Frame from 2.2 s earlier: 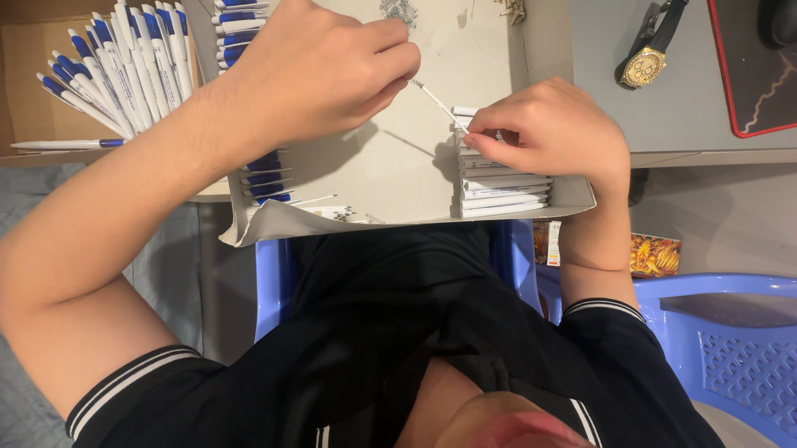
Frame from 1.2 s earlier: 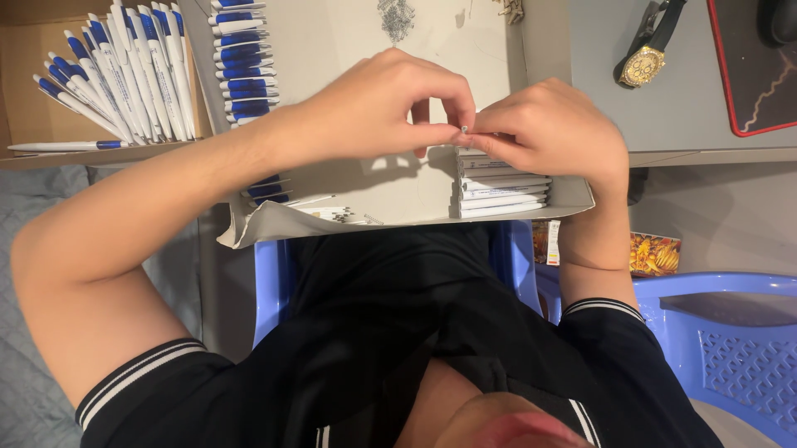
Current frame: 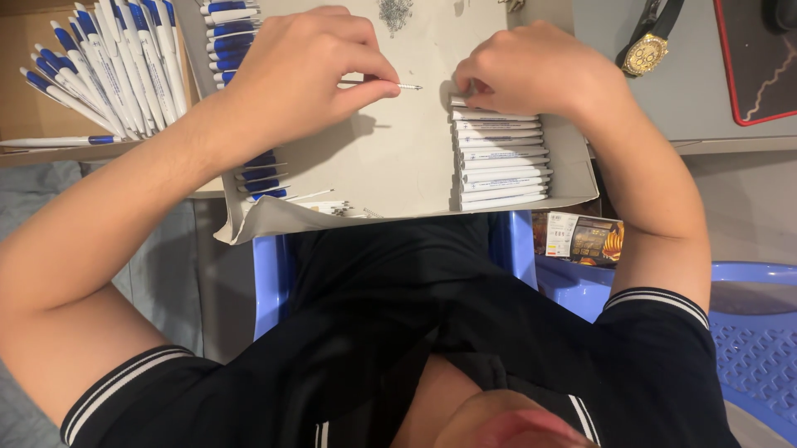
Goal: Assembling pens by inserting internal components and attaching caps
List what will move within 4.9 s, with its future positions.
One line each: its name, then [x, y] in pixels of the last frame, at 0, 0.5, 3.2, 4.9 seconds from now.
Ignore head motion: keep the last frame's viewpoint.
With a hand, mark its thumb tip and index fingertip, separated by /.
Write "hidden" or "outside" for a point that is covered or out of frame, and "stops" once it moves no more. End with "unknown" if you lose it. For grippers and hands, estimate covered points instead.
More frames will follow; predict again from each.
white pen barrel: [466, 101] [465, 101] [411, 96] [399, 108]
left hand: [395, 88]/[388, 90] [385, 89]/[382, 93] [384, 86]/[377, 84] [409, 109]/[412, 101]
right hand: [478, 98]/[480, 100] [478, 97]/[482, 99] [597, 15]/[622, 22] [465, 57]/[460, 60]

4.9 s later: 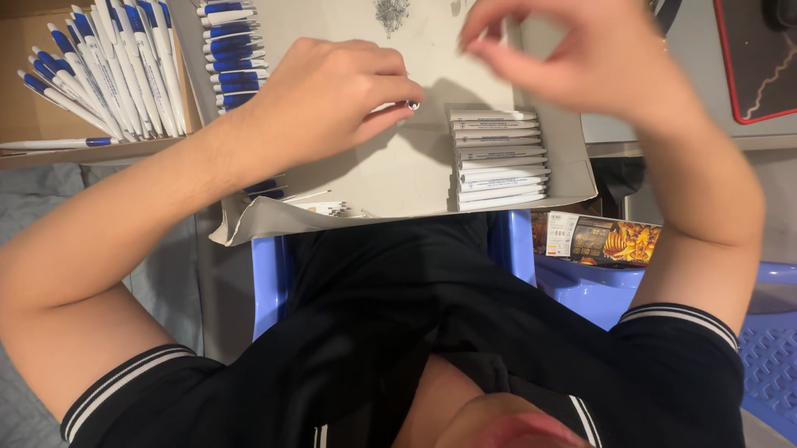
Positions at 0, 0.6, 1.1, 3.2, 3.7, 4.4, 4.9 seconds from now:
white pen barrel: [396, 106] [403, 99] [406, 107] [410, 107] [409, 110] [433, 69] [429, 85]
blue pen cap with white clicker: hidden hidden hidden hidden hidden [353, 55] [374, 82]
small beige click mechanism piece: [481, 37] [412, 98] [410, 104] [423, 89] [419, 94] [419, 60] [408, 82]
left hand: [406, 108]/[410, 100] [406, 106]/[398, 104] [402, 112]/[390, 111] [217, 61]/[207, 52] unknown
right hand: [463, 54]/[458, 57] [420, 92]/[419, 94] [416, 100]/[415, 101] [430, 97]/[423, 89] [427, 101]/[413, 97] [427, 82]/[422, 69] [424, 94]/[414, 85]

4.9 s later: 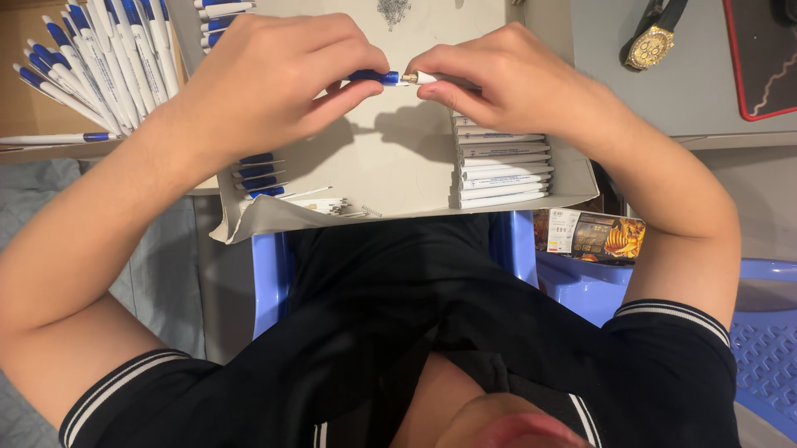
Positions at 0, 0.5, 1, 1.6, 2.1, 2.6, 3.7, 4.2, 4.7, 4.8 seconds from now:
white pen barrel: [431, 80] [431, 88] [433, 88] [463, 82] [425, 89] [438, 107] [435, 113] [435, 115] [437, 105] [437, 99]
blue pen cap with white clicker: [375, 77] [386, 86] [393, 87] [395, 85] [338, 94] [356, 115] [360, 118] [360, 119] [360, 111] [357, 108]
left hand: [378, 80]/[377, 70] [385, 88]/[384, 80] [399, 94]/[401, 82] [407, 95]/[412, 83] [357, 100]/[361, 87] [371, 120]/[379, 110] [377, 125]/[386, 108] [381, 128]/[387, 112] [379, 117]/[386, 108] [377, 112]/[385, 103]
right hand: [426, 89]/[416, 80] [424, 96]/[409, 88] [427, 96]/[410, 86] [424, 93]/[416, 51] [479, 98]/[464, 83] [474, 111]/[465, 105] [475, 112]/[478, 132] [483, 107]/[489, 139] [479, 106]/[480, 114] [466, 114]/[465, 100]

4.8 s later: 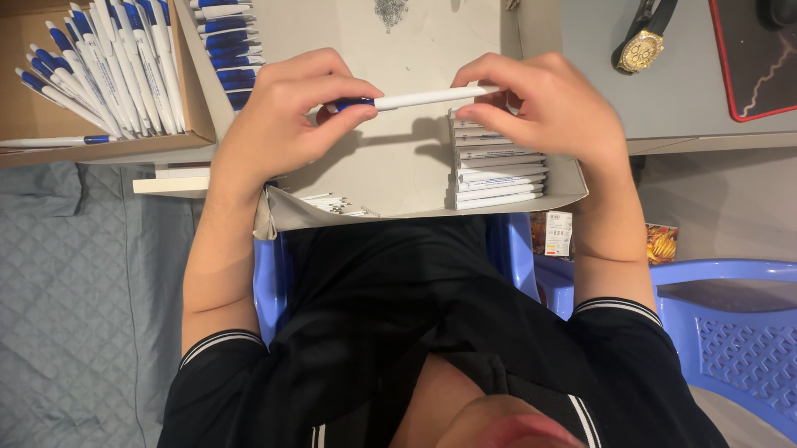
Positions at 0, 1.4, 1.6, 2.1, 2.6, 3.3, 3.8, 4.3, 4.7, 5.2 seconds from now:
left hand: [373, 108]/[381, 99] [380, 120]/[383, 101] [381, 122]/[381, 103] [377, 115]/[383, 99] [381, 124]/[384, 99] [377, 111]/[380, 105] [382, 124]/[380, 102] [383, 125]/[381, 102] [381, 119]/[382, 102] [379, 115]/[380, 102]
right hand: [462, 110]/[461, 97] [475, 99]/[476, 131] [479, 100]/[492, 137] [466, 108]/[466, 117] [465, 112]/[475, 128] [466, 113]/[467, 102] [468, 107]/[465, 120] [468, 109]/[478, 132] [472, 104]/[472, 128] [468, 106]/[467, 123]

